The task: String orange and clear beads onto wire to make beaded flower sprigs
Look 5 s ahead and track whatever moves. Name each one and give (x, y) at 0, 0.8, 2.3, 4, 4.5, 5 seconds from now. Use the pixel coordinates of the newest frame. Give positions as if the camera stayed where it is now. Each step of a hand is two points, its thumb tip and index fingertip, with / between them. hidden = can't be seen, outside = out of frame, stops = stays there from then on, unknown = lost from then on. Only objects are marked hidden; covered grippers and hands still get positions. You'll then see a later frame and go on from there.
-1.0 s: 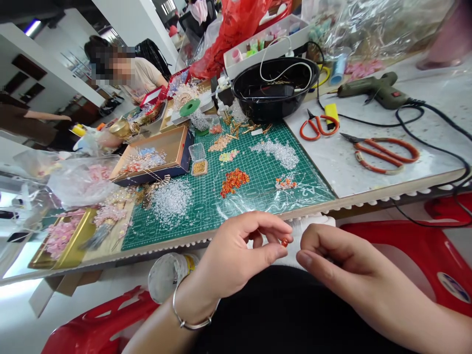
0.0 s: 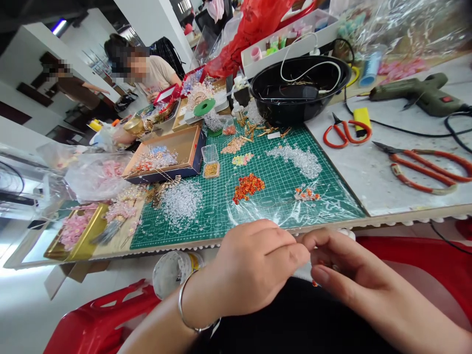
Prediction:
beaded wire sprig with orange and clear beads: (315, 283) hidden hidden (355, 291) (312, 272) (294, 268)
left hand: (296, 261)/(308, 264) (213, 169)/(216, 174) (334, 286)/(336, 281) (353, 294)/(372, 280) (330, 289)/(325, 268) (315, 277)/(319, 263)
right hand: (307, 263)/(302, 262) (302, 271)/(317, 290) (344, 295)/(385, 332) (374, 262)/(372, 294) unknown

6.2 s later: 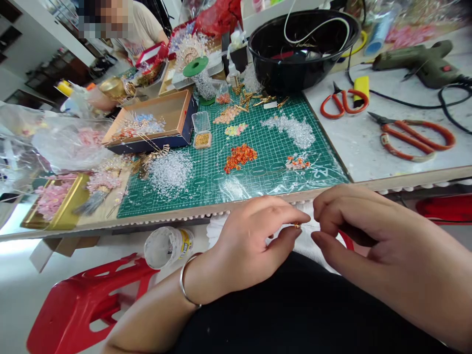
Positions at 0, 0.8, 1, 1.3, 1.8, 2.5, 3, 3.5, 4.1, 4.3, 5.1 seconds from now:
beaded wire sprig with orange and clear beads: (296, 227) (296, 227) (299, 227) (295, 226) (289, 219) (297, 224) (300, 220) (305, 221) (307, 229) (309, 236) (313, 244)
left hand: (302, 231)/(314, 225) (300, 229)/(311, 226) (298, 229)/(311, 229) (301, 229)/(311, 224) (286, 223)/(301, 204) (295, 227)/(304, 206) (301, 225)/(301, 206) (313, 228)/(304, 214) (317, 238)/(303, 226) (320, 248)/(307, 233) (334, 260)/(311, 245)
right hand: (321, 232)/(330, 247) (319, 229)/(328, 244) (312, 225)/(320, 240) (317, 229)/(318, 228) (309, 220)/(312, 233) (317, 220)/(326, 237) (322, 230)/(320, 229) (312, 229)/(309, 224) (313, 227)/(310, 227) (313, 235)/(308, 231) (327, 234)/(325, 247)

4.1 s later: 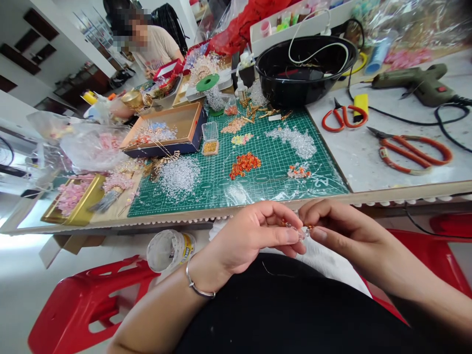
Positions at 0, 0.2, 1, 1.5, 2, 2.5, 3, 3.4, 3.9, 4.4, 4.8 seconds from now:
beaded wire sprig with orange and clear beads: (303, 231) (305, 238) (309, 246) (306, 248) (303, 245) (300, 239) (292, 216) (299, 226) (305, 237) (302, 240) (279, 198)
left hand: (311, 238)/(300, 228) (314, 247)/(303, 235) (326, 259)/(307, 247) (321, 265)/(305, 238) (315, 258)/(298, 233) (313, 253)/(296, 228) (295, 222)/(283, 210) (305, 235)/(289, 220) (315, 247)/(298, 228) (317, 256)/(301, 231) (288, 203)/(273, 193)
right hand: (310, 230)/(307, 230) (310, 238)/(305, 233) (322, 238)/(320, 250) (318, 244)/(303, 248) (324, 234)/(321, 237) (318, 230)/(311, 234) (338, 201)/(329, 197) (309, 224)/(303, 223) (317, 227)/(318, 240) (312, 234)/(305, 246) (304, 224)/(309, 233)

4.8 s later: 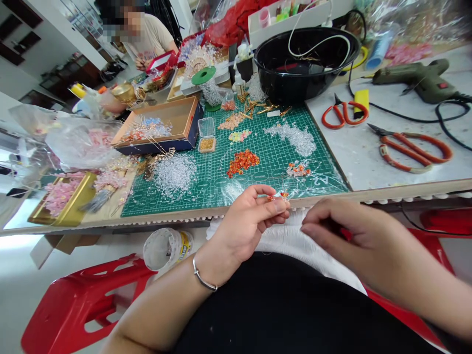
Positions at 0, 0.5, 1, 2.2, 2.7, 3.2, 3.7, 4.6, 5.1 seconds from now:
beaded wire sprig with orange and clear beads: (279, 198) (278, 198) (277, 199) (281, 197) (278, 196) (275, 194) (277, 193) (287, 226) (300, 234)
left hand: (289, 203)/(273, 193) (289, 203)/(270, 194) (289, 203)/(270, 194) (292, 203)/(271, 193) (287, 199)/(266, 191) (281, 195)/(260, 188) (285, 194)/(266, 185) (299, 234)/(290, 213) (292, 225)/(297, 244)
right hand: (305, 225)/(310, 235) (292, 234)/(302, 251) (289, 231)/(303, 251) (317, 221)/(313, 210) (300, 227)/(290, 228) (302, 235)/(287, 232) (306, 238)/(303, 246) (287, 237)/(291, 235) (305, 231)/(308, 233)

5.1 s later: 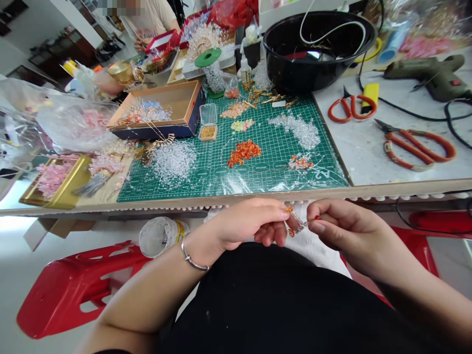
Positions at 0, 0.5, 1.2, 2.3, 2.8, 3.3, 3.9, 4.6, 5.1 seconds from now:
beaded wire sprig with orange and clear beads: (299, 223) (301, 225) (305, 222) (305, 228) (292, 196) (293, 189) (300, 188) (318, 227) (303, 216)
left hand: (292, 215)/(296, 233) (311, 225)/(302, 238) (296, 220)/(295, 227) (304, 228)/(296, 239) (286, 197)/(276, 210) (297, 183)/(294, 199) (303, 183)/(292, 200) (321, 230)/(309, 241) (307, 216)/(296, 227)
right hand: (304, 221)/(306, 224) (308, 226)/(310, 225) (304, 218)/(307, 231) (312, 220)/(309, 224) (304, 208)/(291, 204) (302, 210)/(290, 197) (316, 211)/(298, 194) (303, 207)/(302, 217) (314, 237)/(309, 243)

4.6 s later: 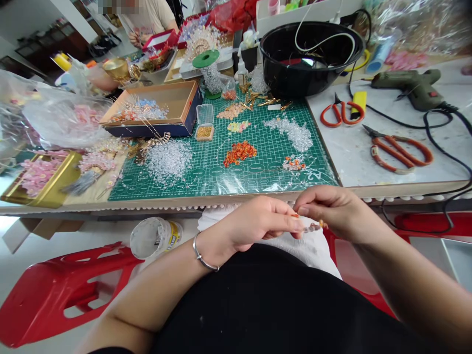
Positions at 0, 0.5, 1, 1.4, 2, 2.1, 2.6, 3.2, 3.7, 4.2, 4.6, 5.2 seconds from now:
beaded wire sprig with orange and clear beads: (309, 225) (295, 215) (296, 216) (297, 228) (291, 206) (291, 206) (305, 234) (300, 213) (282, 216) (224, 222) (192, 216) (182, 216)
left hand: (312, 227)/(300, 239) (298, 215)/(289, 225) (300, 215)/(296, 221) (298, 226)/(293, 229) (290, 201)/(282, 210) (290, 202)/(283, 211) (306, 236)/(298, 237) (299, 215)/(286, 219) (284, 219)/(290, 206) (217, 220)/(222, 224) (182, 212)/(200, 220) (170, 213)/(192, 220)
right hand: (295, 206)/(294, 216) (305, 235)/(300, 241) (296, 206)/(298, 228) (308, 208)/(303, 215) (310, 219)/(289, 211) (312, 218)/(286, 211) (296, 213)/(286, 213) (302, 221)/(297, 209) (283, 218)/(284, 227) (226, 154)/(226, 159) (189, 160)/(189, 155) (193, 160)/(198, 158)

